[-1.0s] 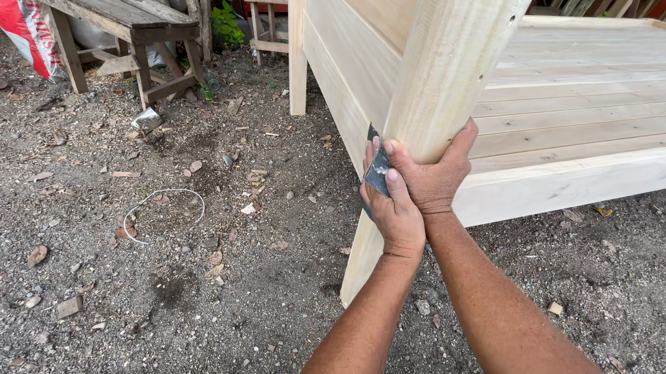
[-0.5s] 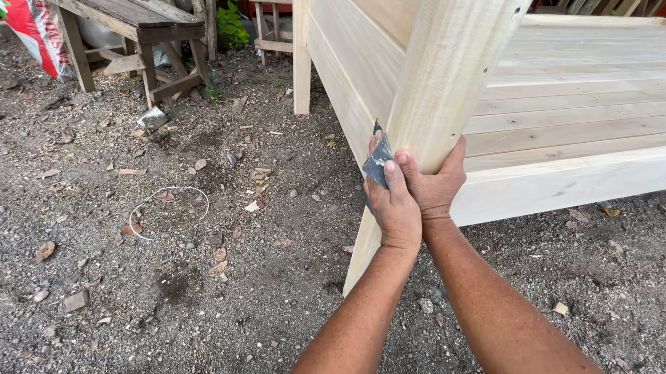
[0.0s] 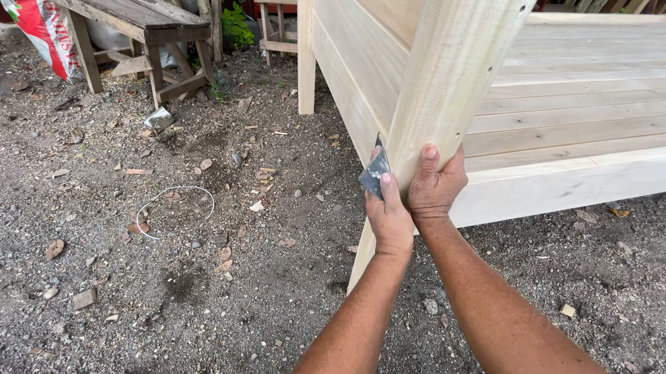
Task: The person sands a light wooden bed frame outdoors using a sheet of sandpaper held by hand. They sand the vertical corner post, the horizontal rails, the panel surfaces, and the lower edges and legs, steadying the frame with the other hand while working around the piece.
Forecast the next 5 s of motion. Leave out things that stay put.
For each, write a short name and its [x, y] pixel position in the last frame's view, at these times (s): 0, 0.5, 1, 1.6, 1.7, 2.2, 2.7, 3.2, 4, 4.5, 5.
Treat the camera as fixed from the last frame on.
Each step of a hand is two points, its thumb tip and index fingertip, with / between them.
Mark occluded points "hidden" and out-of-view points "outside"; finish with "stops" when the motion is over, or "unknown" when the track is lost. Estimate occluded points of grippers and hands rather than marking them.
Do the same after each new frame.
dark gray sandpaper sheet: [375, 175] [376, 185] [368, 208] [354, 252] [355, 248] [364, 257] [366, 262] [361, 261] [362, 249] [357, 265] [362, 272]
left hand: [378, 181]/[382, 172] [378, 191]/[371, 170] [373, 205]/[366, 186] [364, 235]/[374, 229] [362, 242]/[371, 236] [365, 258]/[359, 244] [366, 264]/[360, 247] [359, 263]/[360, 250] [367, 250]/[379, 257] [359, 257]/[371, 257] [357, 269]/[356, 260]
right hand: [430, 148]/[444, 133] [430, 147]/[441, 136] [410, 163]/[450, 142] [377, 195]/[460, 169] [373, 196]/[458, 170] [369, 223]/[442, 199] [376, 239]/[441, 215] [378, 244]/[436, 222] stops

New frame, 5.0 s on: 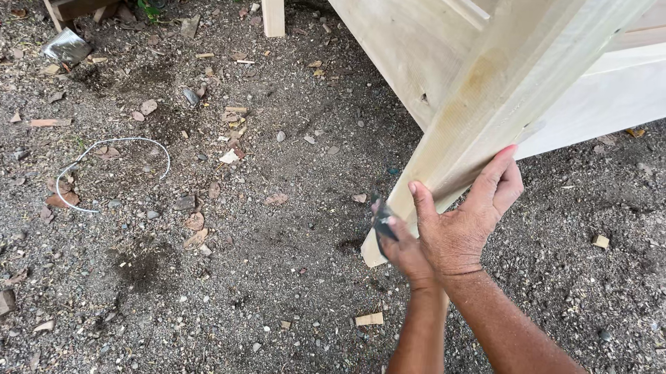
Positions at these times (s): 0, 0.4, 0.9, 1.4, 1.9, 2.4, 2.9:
dark gray sandpaper sheet: [383, 223] [368, 239] [381, 237] [373, 244] [374, 233] stops
left hand: [378, 221]/[372, 209] [369, 234]/[374, 222] [375, 235]/[377, 229] [365, 240]/[374, 229] [368, 224]/[371, 214] [378, 222]/[370, 205] [371, 219]/[360, 201]
right hand: [414, 188]/[514, 149] [416, 190]/[515, 149] [416, 191]/[515, 151] [417, 190]/[515, 152] [417, 190]/[515, 153] [413, 192]/[515, 152] [446, 174]/[512, 148]

